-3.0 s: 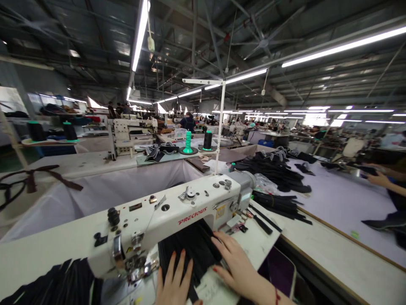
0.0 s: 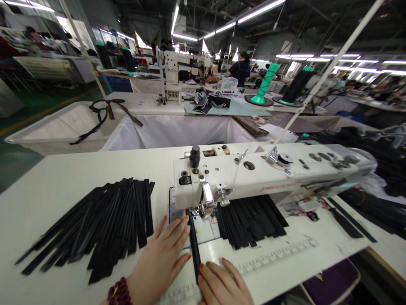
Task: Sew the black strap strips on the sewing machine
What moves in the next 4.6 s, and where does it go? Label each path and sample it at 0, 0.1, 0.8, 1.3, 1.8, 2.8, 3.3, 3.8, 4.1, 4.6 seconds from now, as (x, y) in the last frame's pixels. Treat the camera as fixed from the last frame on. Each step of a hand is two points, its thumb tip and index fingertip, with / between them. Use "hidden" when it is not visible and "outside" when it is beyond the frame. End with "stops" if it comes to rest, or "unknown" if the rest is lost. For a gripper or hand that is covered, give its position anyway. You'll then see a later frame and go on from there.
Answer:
black strap strip: (195, 248) (195, 247) (191, 225) (190, 223) (192, 225) (168, 209) (154, 200) (199, 262) (196, 252) (195, 252)
left hand: (188, 252)/(192, 231) (188, 248)/(192, 227) (185, 230)/(185, 225) (186, 228)/(191, 218) (186, 229)/(189, 220) unknown
right hand: (204, 294)/(198, 280) (202, 289)/(198, 278) (197, 246)/(191, 240) (195, 225)/(190, 219) (195, 226)/(191, 220) (197, 224)/(190, 221) (196, 240)/(189, 235) outside/(196, 297) (206, 290)/(196, 279) (204, 284)/(195, 275)

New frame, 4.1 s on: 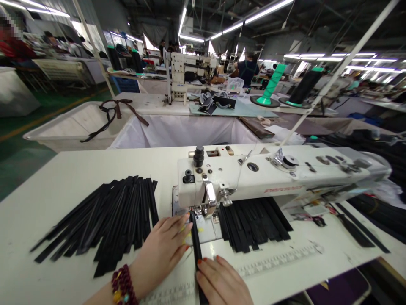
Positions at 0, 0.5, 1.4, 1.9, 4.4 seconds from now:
black strap strip: (197, 251) (196, 250) (195, 234) (193, 223) (164, 199)
left hand: (184, 240)/(193, 226) (186, 240)/(192, 224) (186, 233)/(191, 220) (187, 230)/(190, 221) (186, 245)/(193, 230)
right hand: (206, 289)/(197, 277) (205, 283)/(196, 273) (191, 288)/(196, 265) (191, 254)/(191, 238) (209, 282)/(200, 277)

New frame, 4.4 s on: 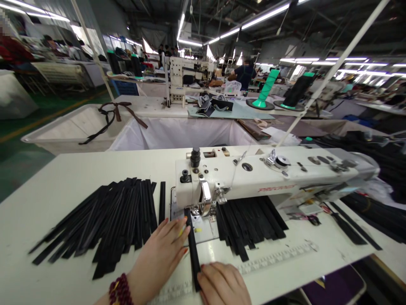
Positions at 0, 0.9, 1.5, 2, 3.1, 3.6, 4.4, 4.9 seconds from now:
black strap strip: (193, 250) (194, 245) (193, 233) (191, 223) hidden (148, 237) (193, 249) (193, 248)
left hand: (184, 245)/(191, 230) (186, 245)/(193, 227) (184, 233)/(189, 221) (185, 229)/(186, 223) unknown
right hand: (207, 280)/(198, 276) (204, 283)/(196, 274) (197, 261)/(194, 254) (199, 237)/(191, 231) (196, 226)/(190, 224) (181, 277)/(172, 269) (199, 285)/(190, 281) (201, 275)/(193, 270)

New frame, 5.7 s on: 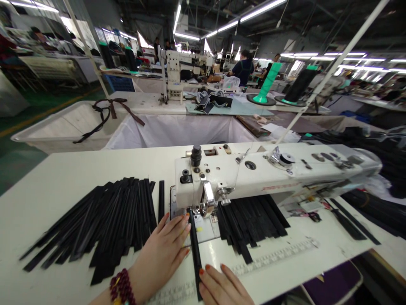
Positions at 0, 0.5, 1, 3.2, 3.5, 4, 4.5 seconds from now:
black strap strip: (196, 252) (195, 241) (192, 227) (164, 199) stops
black strap strip: hidden hidden hidden (196, 252) (195, 248) (196, 251) (195, 241)
left hand: (186, 245)/(193, 228) (186, 231)/(190, 220) (185, 229)/(186, 225) (185, 246)/(192, 230) (183, 239)/(191, 225) (184, 240)/(193, 226) (187, 234)/(191, 222)
right hand: (206, 289)/(199, 285) (198, 284)/(197, 266) (194, 254)/(193, 242) unknown

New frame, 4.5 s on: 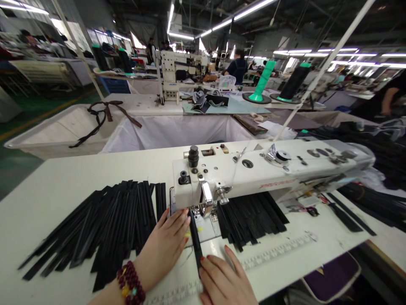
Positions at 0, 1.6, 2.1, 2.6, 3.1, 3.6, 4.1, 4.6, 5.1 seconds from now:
black strap strip: (196, 241) (190, 216) (157, 245) (196, 251) (195, 238) (196, 247) (194, 232) (191, 223) hidden
right hand: (201, 287)/(198, 272) (194, 231)/(189, 226) outside/(174, 302) (200, 295)/(195, 287) (200, 280)/(195, 272) (212, 295)/(199, 283) (194, 276)/(197, 259) (191, 246)/(192, 233) (198, 236)/(196, 230)

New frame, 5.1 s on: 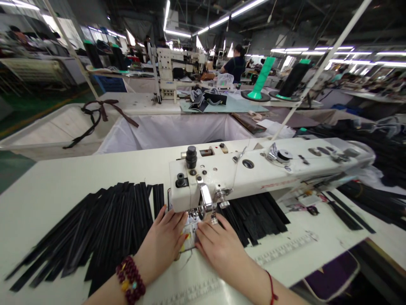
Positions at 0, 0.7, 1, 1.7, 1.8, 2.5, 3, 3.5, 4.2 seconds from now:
black strap strip: hidden hidden hidden (192, 230) (192, 230) (192, 228) (189, 232) outside outside
left hand: (185, 231)/(184, 227) (185, 232)/(187, 224) (185, 233)/(187, 225) (183, 240)/(189, 226) (182, 240)/(189, 226) (182, 244)/(190, 229) (180, 225)/(190, 217) outside/(212, 287) outside/(223, 302)
right hand: (198, 239)/(195, 232) (242, 240)/(237, 227) (207, 238)/(200, 230) (199, 229)/(192, 222) (199, 230)/(192, 223) (199, 231)/(192, 229) (197, 238)/(199, 241) outside outside

